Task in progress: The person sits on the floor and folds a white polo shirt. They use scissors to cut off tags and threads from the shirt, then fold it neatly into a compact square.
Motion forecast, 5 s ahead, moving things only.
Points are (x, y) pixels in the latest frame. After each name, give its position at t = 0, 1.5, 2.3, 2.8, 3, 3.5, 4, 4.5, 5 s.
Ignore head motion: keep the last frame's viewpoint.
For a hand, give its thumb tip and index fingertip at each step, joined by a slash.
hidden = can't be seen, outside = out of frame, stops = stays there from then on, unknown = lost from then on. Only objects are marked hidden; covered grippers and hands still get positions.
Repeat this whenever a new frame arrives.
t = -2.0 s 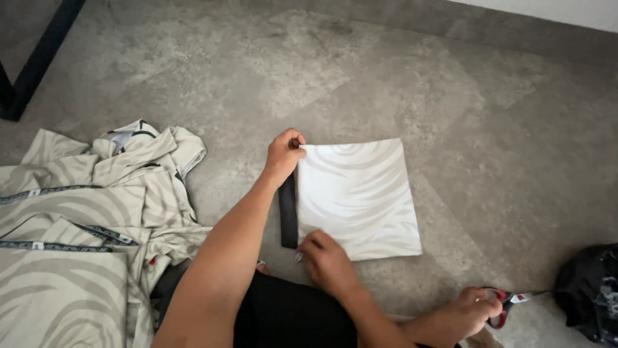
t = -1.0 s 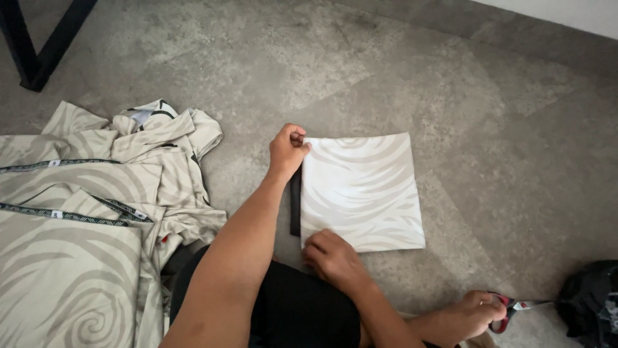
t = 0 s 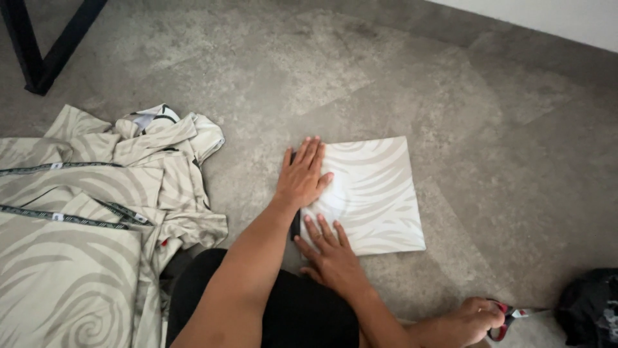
white polo shirt with dark collar: (357, 196) (346, 193) (353, 200) (413, 210) (416, 213) (417, 215) (415, 218) (393, 221) (400, 225)
left hand: (331, 172)/(323, 143) (416, 213)/(416, 172) (349, 197)/(337, 152) (347, 218)/(335, 211) (347, 217)/(336, 212) (369, 223)/(357, 218) (367, 209)/(362, 209) (322, 192)/(339, 185) (325, 208)/(345, 192)
right hand: (303, 266)/(297, 237) (368, 227)/(391, 204) (372, 230)/(397, 207) (386, 247)/(417, 225) (356, 257)/(370, 229) (345, 240)/(367, 221) (371, 237)/(375, 231) (401, 240)/(392, 231) (423, 242)/(410, 233)

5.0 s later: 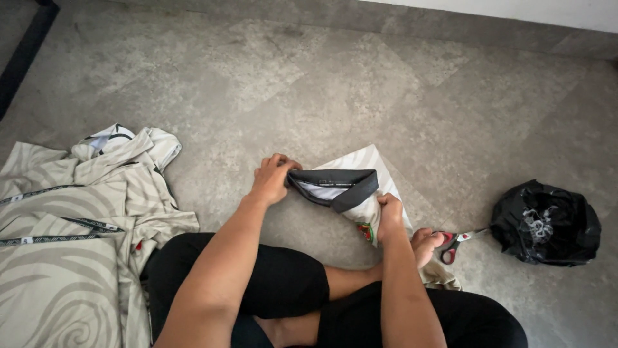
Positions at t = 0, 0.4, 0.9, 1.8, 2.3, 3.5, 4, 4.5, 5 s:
white polo shirt with dark collar: (352, 190) (348, 192) (322, 203) (333, 184) (328, 196) (329, 189) (331, 186) (334, 181) (334, 181)
left hand: (283, 188)/(297, 170) (293, 172)/(297, 158) (283, 164)/(283, 159) (296, 174)/(289, 175) (297, 195)/(281, 193) (291, 185)/(273, 173) (292, 165)/(283, 155) (329, 188)/(311, 154) (311, 171)/(302, 150)
right hand: (376, 201)/(365, 198) (376, 198)/(363, 194) (373, 201)/(365, 198) (371, 202)/(400, 191) (358, 221)/(389, 197) (373, 205)/(390, 187) (385, 185)/(390, 179) (349, 181)/(366, 164) (379, 180)/(392, 170)

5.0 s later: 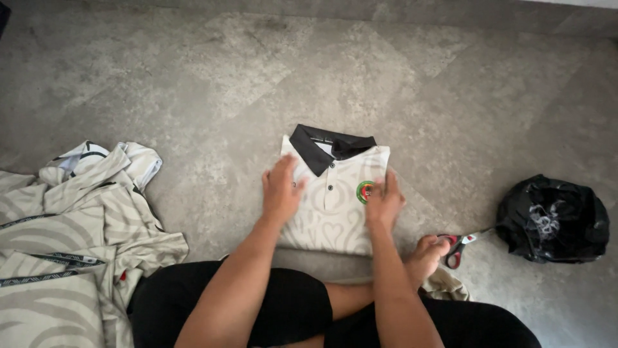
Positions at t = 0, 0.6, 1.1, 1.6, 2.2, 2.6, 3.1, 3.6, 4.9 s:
white polo shirt with dark collar: (329, 191) (330, 194) (330, 207) (330, 204) (330, 204) (330, 206) (333, 214) (332, 207) (331, 208)
red and black scissors: (462, 243) (462, 243) (462, 243) (462, 243) (462, 243) (462, 243) (466, 244) (457, 231) (370, 213)
left hand: (304, 181)/(293, 158) (293, 183)/(282, 180) (296, 188)/(280, 183) (330, 191)/(335, 171) (339, 175)/(335, 175) (335, 177)/(334, 175) (336, 176)/(331, 180) (335, 177)/(330, 178) (331, 179)/(328, 178)
right hand: (377, 184)/(390, 173) (374, 195)/(381, 193) (373, 201)/(385, 195) (358, 186)/(360, 176) (342, 201)/(343, 184) (359, 198)/(362, 183) (451, 246)/(459, 253) (442, 240)/(472, 232) (376, 233)/(383, 212)

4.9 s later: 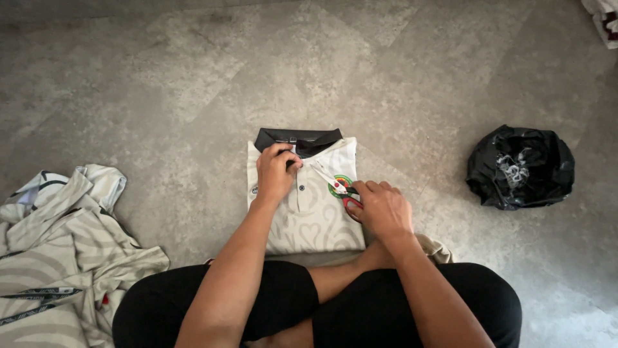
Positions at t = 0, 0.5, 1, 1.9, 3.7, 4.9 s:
red and black scissors: (343, 191) (336, 191) (337, 190) (353, 195) (393, 173) (392, 158)
left hand: (300, 165)/(297, 164) (299, 165)/(296, 164) (298, 164)/(295, 163) (295, 164)/(296, 163) (336, 180)/(336, 168) (318, 163)/(308, 147)
right hand: (351, 210)/(354, 188) (346, 210)/(348, 189) (346, 208)/(348, 190) (348, 205)/(355, 198) (381, 194)/(384, 178) (322, 174)/(331, 148)

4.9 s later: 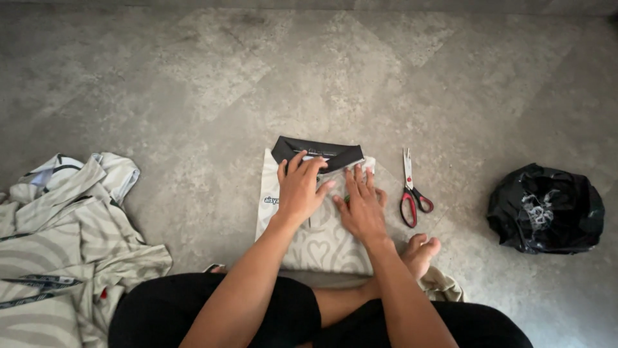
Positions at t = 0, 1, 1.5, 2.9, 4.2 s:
white polo shirt with dark collar: (318, 207) (317, 206) (317, 206) (319, 208) (330, 216)
left hand: (332, 185)/(324, 166) (333, 189)/(312, 155) (313, 169)/(302, 150) (275, 154)/(271, 161) (276, 166)/(272, 165)
right hand: (335, 197)/(347, 170) (325, 199)/(331, 168) (347, 183)/(345, 166) (374, 171)/(370, 176) (398, 184)/(397, 183)

